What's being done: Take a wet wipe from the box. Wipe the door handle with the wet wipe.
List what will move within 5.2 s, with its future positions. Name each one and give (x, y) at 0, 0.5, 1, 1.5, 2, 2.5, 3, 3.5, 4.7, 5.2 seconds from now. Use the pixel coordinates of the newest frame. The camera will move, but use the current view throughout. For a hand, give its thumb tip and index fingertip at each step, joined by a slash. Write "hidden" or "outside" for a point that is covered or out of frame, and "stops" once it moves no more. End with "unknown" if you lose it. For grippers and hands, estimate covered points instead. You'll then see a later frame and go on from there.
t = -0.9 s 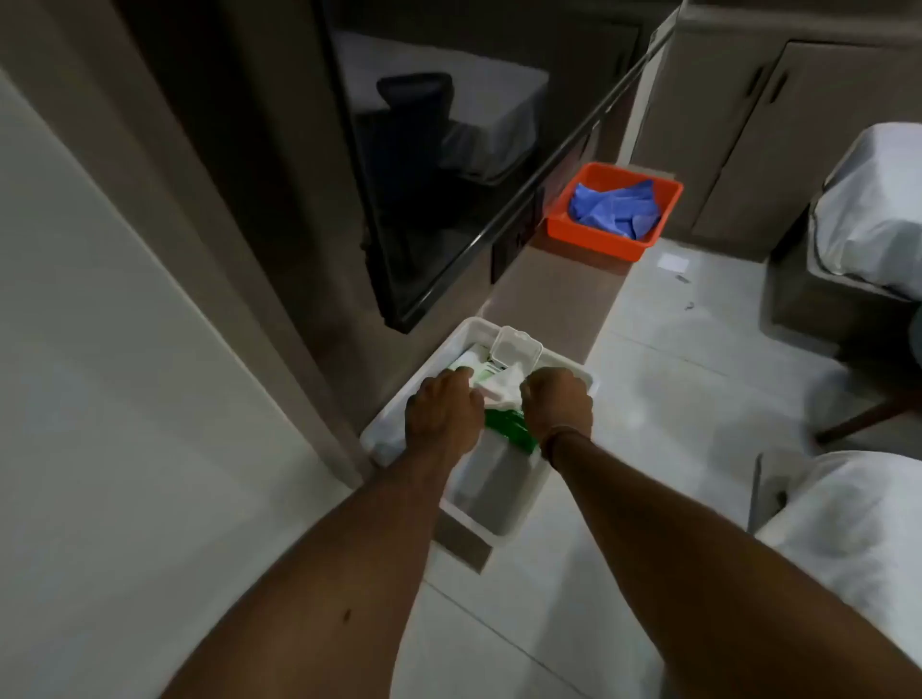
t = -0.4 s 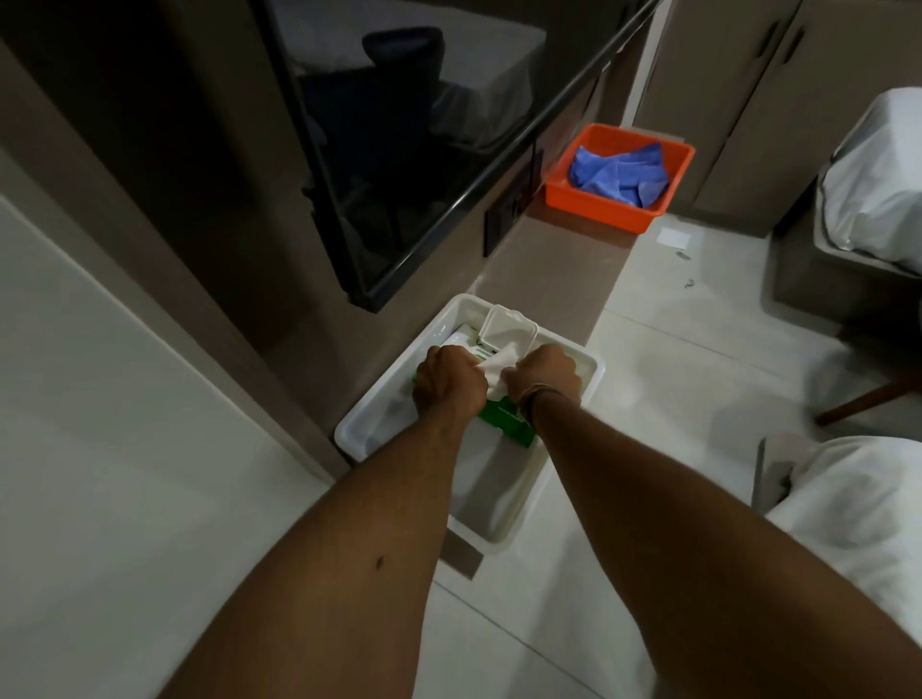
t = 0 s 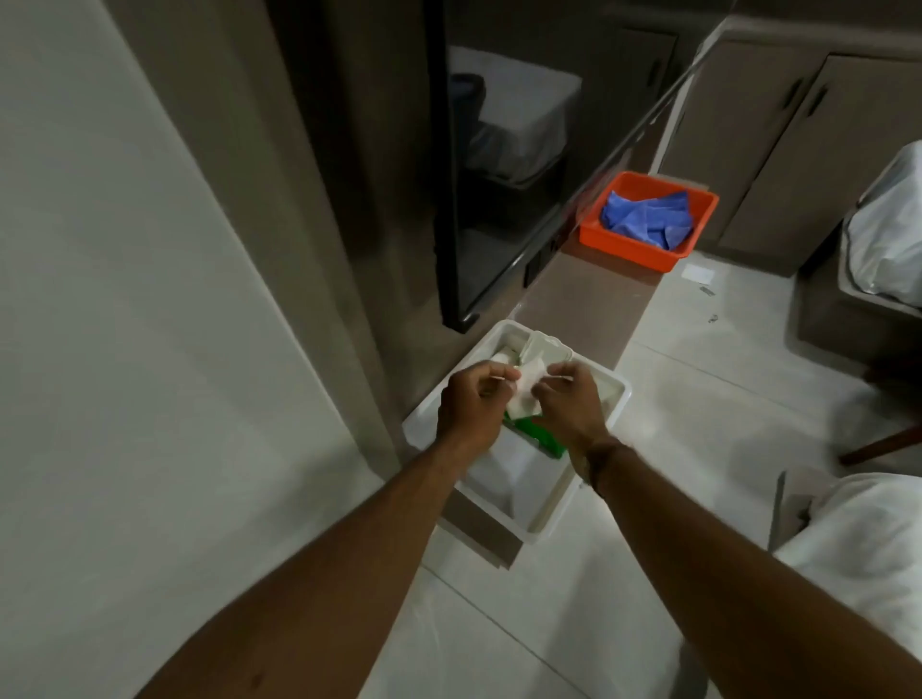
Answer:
white wet wipe: (526, 388) outside hidden hidden hidden hidden hidden hidden hidden hidden
left hand: (503, 391)/(513, 384) outside unknown
right hand: (537, 390)/(541, 375) outside unknown

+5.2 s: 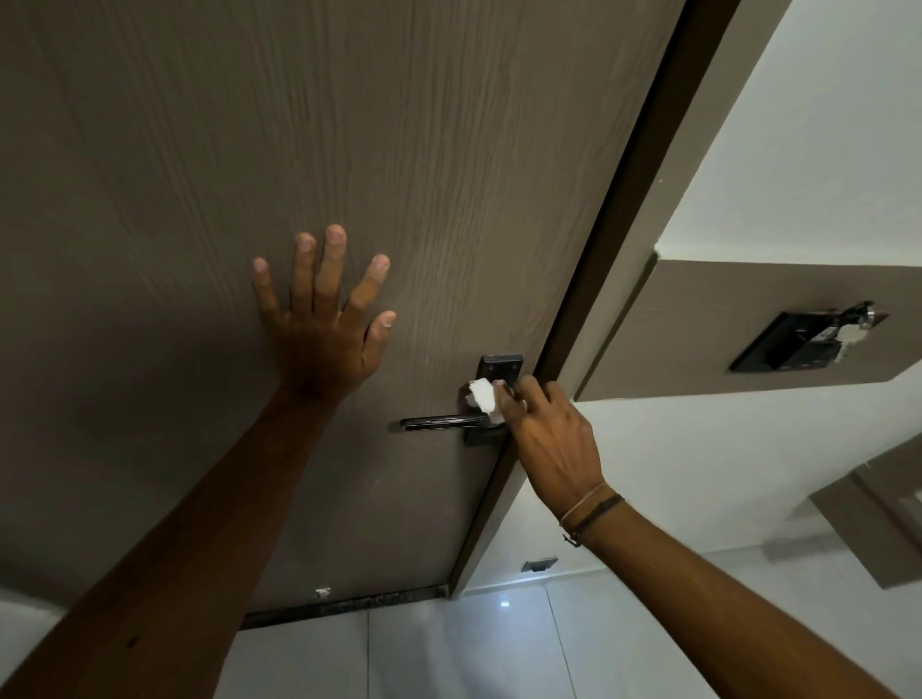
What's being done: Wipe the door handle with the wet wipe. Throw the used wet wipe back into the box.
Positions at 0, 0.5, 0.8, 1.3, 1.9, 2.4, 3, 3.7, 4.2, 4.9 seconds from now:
white wet wipe: (486, 398) (485, 407) (504, 412) (490, 405) (422, 426) (406, 425) (424, 427) (616, 464) outside outside
left hand: (381, 307)/(360, 252) (380, 306)/(359, 253) (380, 308)/(364, 254) (381, 307)/(364, 253) (382, 307)/(365, 251) (383, 305)/(365, 251) (383, 304)/(366, 252) (569, 411)/(562, 388) outside outside
right hand: (532, 460)/(520, 400) (520, 463)/(510, 408) (510, 422)/(510, 400) (492, 411)/(497, 394) (462, 447)/(450, 410) (432, 432)/(419, 406) (463, 438)/(443, 406) (630, 462)/(620, 447) outside outside

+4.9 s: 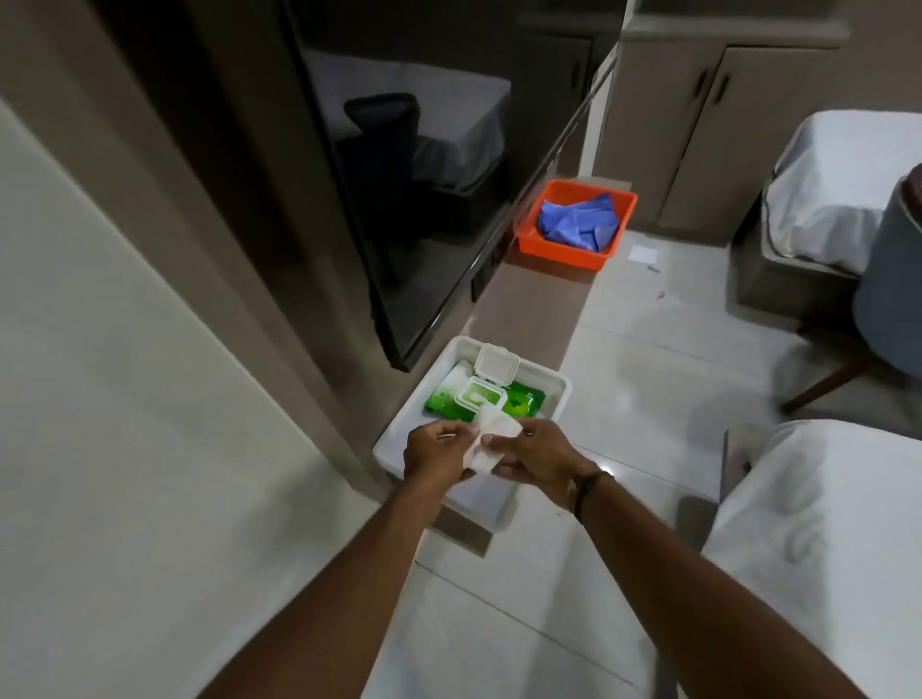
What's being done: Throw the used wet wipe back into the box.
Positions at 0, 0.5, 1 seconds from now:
white wet wipe: (490, 437) (487, 395) (487, 407)
left hand: (475, 433)/(472, 432) (466, 398)/(478, 389) (468, 396)/(467, 394)
right hand: (480, 438)/(487, 431) (497, 397)/(502, 388) (490, 413)/(493, 397)

